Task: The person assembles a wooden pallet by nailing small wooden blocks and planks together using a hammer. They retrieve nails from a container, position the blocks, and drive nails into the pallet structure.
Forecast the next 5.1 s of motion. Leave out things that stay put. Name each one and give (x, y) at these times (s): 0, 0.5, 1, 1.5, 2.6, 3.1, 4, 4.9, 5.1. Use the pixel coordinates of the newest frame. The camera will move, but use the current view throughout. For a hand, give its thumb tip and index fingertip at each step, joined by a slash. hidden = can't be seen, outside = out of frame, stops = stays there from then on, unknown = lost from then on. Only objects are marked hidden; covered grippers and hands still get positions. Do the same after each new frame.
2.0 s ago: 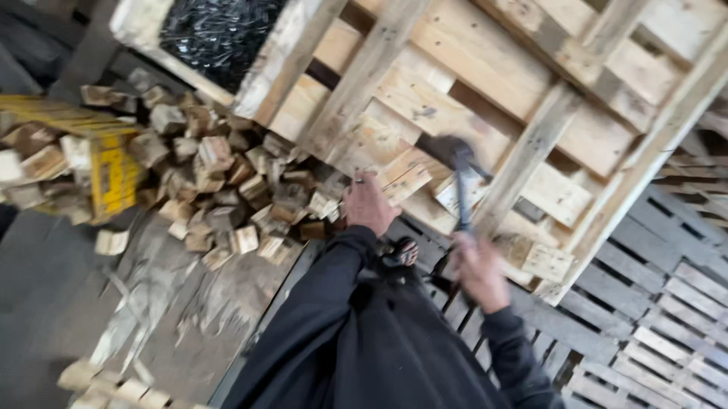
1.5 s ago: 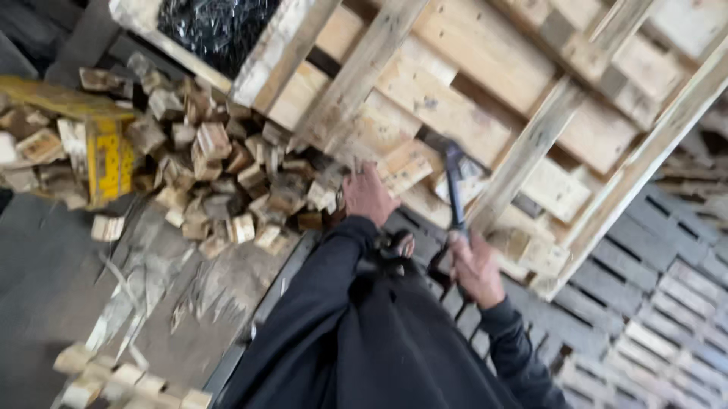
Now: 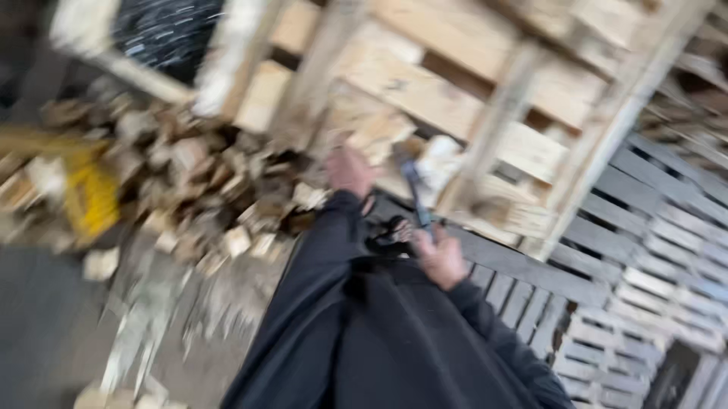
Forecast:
black claw hammer: (416, 199) (463, 189) (525, 154) stops
orange-tinted wooden block: (379, 136) (363, 155) (358, 138) (354, 138) (354, 138) (354, 138) (418, 182) stops
pale wooden block with brown side: (441, 159) (441, 159) (441, 159) (446, 162) (308, 200) (301, 155) (332, 130) (327, 137) (303, 135)
left hand: (385, 166)/(350, 145) (361, 178)/(339, 123) (364, 182)/(367, 122) (441, 160)/(418, 143) (314, 206)/(273, 182) (309, 170)/(276, 143) (334, 156)/(319, 115) (316, 167)/(307, 110) (294, 161)/(281, 100)
right hand: (417, 225)/(427, 223) (473, 228)/(486, 224) (492, 197)/(499, 189) (493, 230)/(495, 196) (434, 189)/(436, 189) (358, 186)/(365, 158) (427, 207)/(426, 167) stops

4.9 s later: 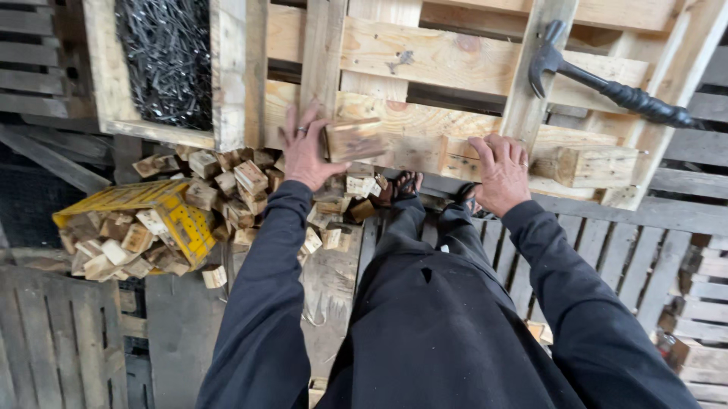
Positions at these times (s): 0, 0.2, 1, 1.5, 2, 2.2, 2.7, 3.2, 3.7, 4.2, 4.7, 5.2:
pale wooden block with brown side: (355, 140) (330, 144) (348, 145) (353, 149) (350, 144) (350, 144) (354, 140) (345, 143) stops
weathered wooden block with nail holes: (597, 167) (597, 167) (597, 167) (597, 167) (597, 167) (597, 167) (597, 167) (597, 167) (597, 167) (597, 167) (596, 168) (581, 185)
left hand: (353, 171)/(328, 116) (330, 172)/(300, 114) (336, 169)/(336, 124) (346, 172)/(354, 126) (348, 165)/(288, 110) (348, 170)/(326, 161) (334, 129)/(350, 132) (336, 149)/(350, 145) (433, 156)/(450, 155) (430, 152)/(446, 147) (554, 202)/(540, 147) (548, 207)/(562, 158)
right hand: (484, 185)/(472, 141) (480, 184)/(470, 140) (480, 183)/(471, 139) (481, 183)/(471, 138) (479, 180)/(469, 137) (479, 179)/(471, 133) (482, 177)/(472, 128) (482, 181)/(471, 133) (482, 185)/(469, 143) (474, 196)/(481, 156) (616, 207)/(643, 167) (586, 212)/(613, 173)

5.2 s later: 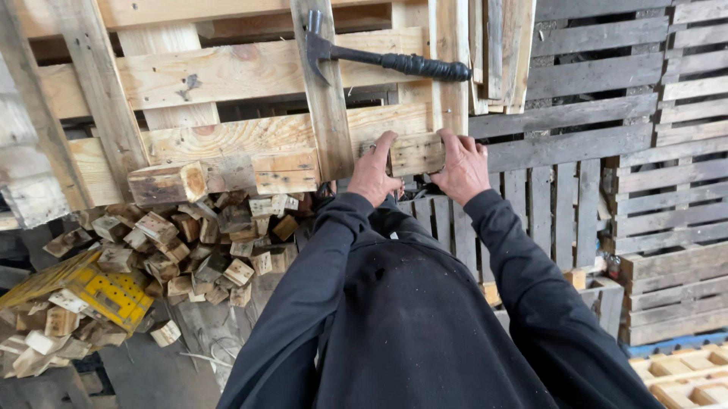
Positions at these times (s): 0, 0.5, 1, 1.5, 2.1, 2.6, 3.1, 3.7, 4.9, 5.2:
pale wooden plank: hidden hidden hidden hidden (465, 36) (465, 16) (563, 57) outside outside outside
dark gray wooden plank: hidden hidden hidden hidden (456, 42) (458, 29) (531, 60) outside outside outside
left hand: (400, 183)/(393, 133) (353, 125)/(337, 88) (366, 53)/(365, 16) (395, 42)/(398, 37) (423, 47)/(405, 23) (410, 44)/(399, 27) (428, 35)/(410, 20) outside outside outside
right hand: (438, 177)/(444, 135) (427, 73)/(432, 36) (421, 48)/(430, 16) (393, 56)/(415, 28) (474, 90)/(480, 89) (457, 76)/(471, 74) (557, 162)/(562, 149) outside outside outside

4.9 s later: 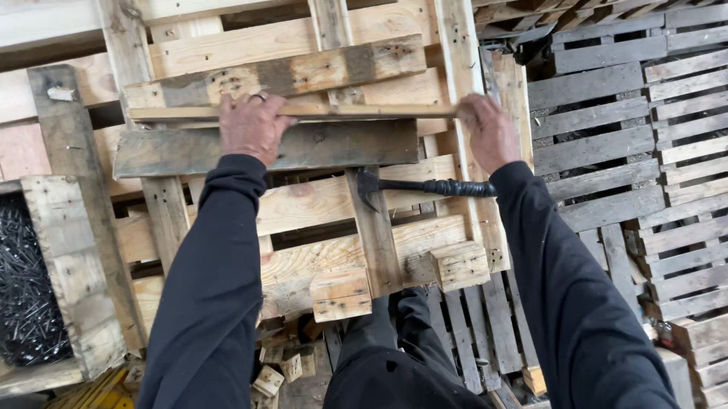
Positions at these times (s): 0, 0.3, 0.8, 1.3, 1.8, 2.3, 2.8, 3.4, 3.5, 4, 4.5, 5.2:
thick plank with dark bands: (279, 75) (279, 75) (279, 75) (279, 75) (279, 75) (279, 75) (279, 75) (279, 75) (279, 75) (279, 75) (271, 77) (524, 81)
pale wooden plank: (296, 111) (307, 93) (305, 92) (310, 132) (313, 161) (318, 163) (324, 165) (309, 122) (290, 128) (299, 126) (294, 137) (306, 136)
dark gray wooden plank: (273, 149) (273, 149) (295, 125) (302, 147) (305, 194) (307, 200) (310, 208) (302, 137) (285, 144) (297, 142) (296, 153) (303, 152)
tan wooden plank: hidden hidden hidden hidden (491, 130) (491, 130) (480, 135) (542, 71) (456, 57) (322, 143) (303, 154) (314, 156)
left hand: (294, 120)/(280, 110) (321, 153)/(308, 91) (346, 130)/(350, 100) (383, 145)/(372, 112) (330, 188)/(324, 162) unknown
right hand: (466, 109)/(467, 99) (467, 127)/(470, 113) (456, 142)/(466, 128) (510, 202)/(508, 197) (499, 193)/(499, 193) (479, 182)/(490, 179) (468, 198)/(475, 196) (598, 195)/(605, 181) (564, 172)/(572, 162) (434, 122)/(426, 78) (374, 110)/(341, 37) (541, 189)/(556, 168)

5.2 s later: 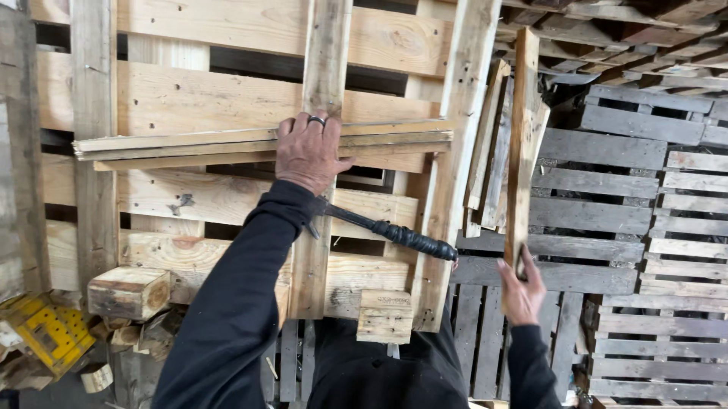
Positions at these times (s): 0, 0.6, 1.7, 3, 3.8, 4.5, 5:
weathered wooden block with nail holes: (384, 316) (384, 316) (384, 316) hidden hidden (354, 304) (342, 313)
thick plank with dark bands: (521, 148) (493, 128) (493, 128) hidden hidden hidden hidden
pale wooden plank: (262, 135) (272, 137) (281, 132) (270, 309) (266, 312) (267, 286) (274, 291)
dark gray wooden plank: (262, 147) (270, 168) (275, 184) stops
tan wooden plank: (267, 158) (291, 173) (251, 145) stops
left hand: (352, 164)/(332, 126) (279, 185)/(267, 142) (269, 178)/(264, 100) (244, 351)/(239, 282) (367, 341)/(378, 292) (357, 312)/(362, 261) (362, 319)/(367, 266)
right hand: (500, 262)/(525, 244) (417, 185)/(405, 134) (453, 160)/(477, 126) (409, 321)/(421, 300) (378, 331)/(398, 295) (334, 327)/(362, 323) (363, 328)/(377, 280)

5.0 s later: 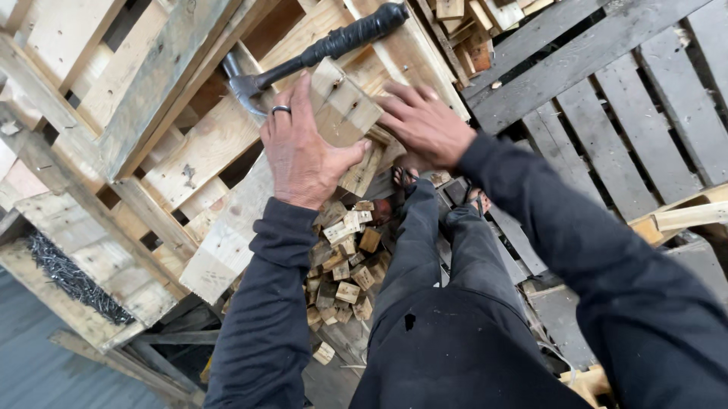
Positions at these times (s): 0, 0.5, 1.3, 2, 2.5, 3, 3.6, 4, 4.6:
weathered wooden block with nail holes: (364, 165) (405, 133) hidden hidden hidden hidden hidden hidden hidden
pale wooden plank: (273, 182) (296, 200) (298, 204) (298, 201) (291, 202) (258, 208) stops
left hand: (364, 145)/(302, 75) (393, 173)/(348, 105) (401, 168)/(366, 107) (404, 173)/(367, 106) (424, 169)/(350, 86) (472, 278)/(467, 264) (403, 280)/(392, 262) (255, 317)/(249, 303) (102, 300)/(100, 291)
right hand: (406, 169)/(373, 106) (421, 158)/(393, 94) (422, 146)/(390, 105) (420, 148)/(390, 104) (450, 127)/(400, 75) (478, 268)/(456, 254) (415, 276)/(401, 256) (325, 284)/(321, 274) (74, 284)/(48, 285)

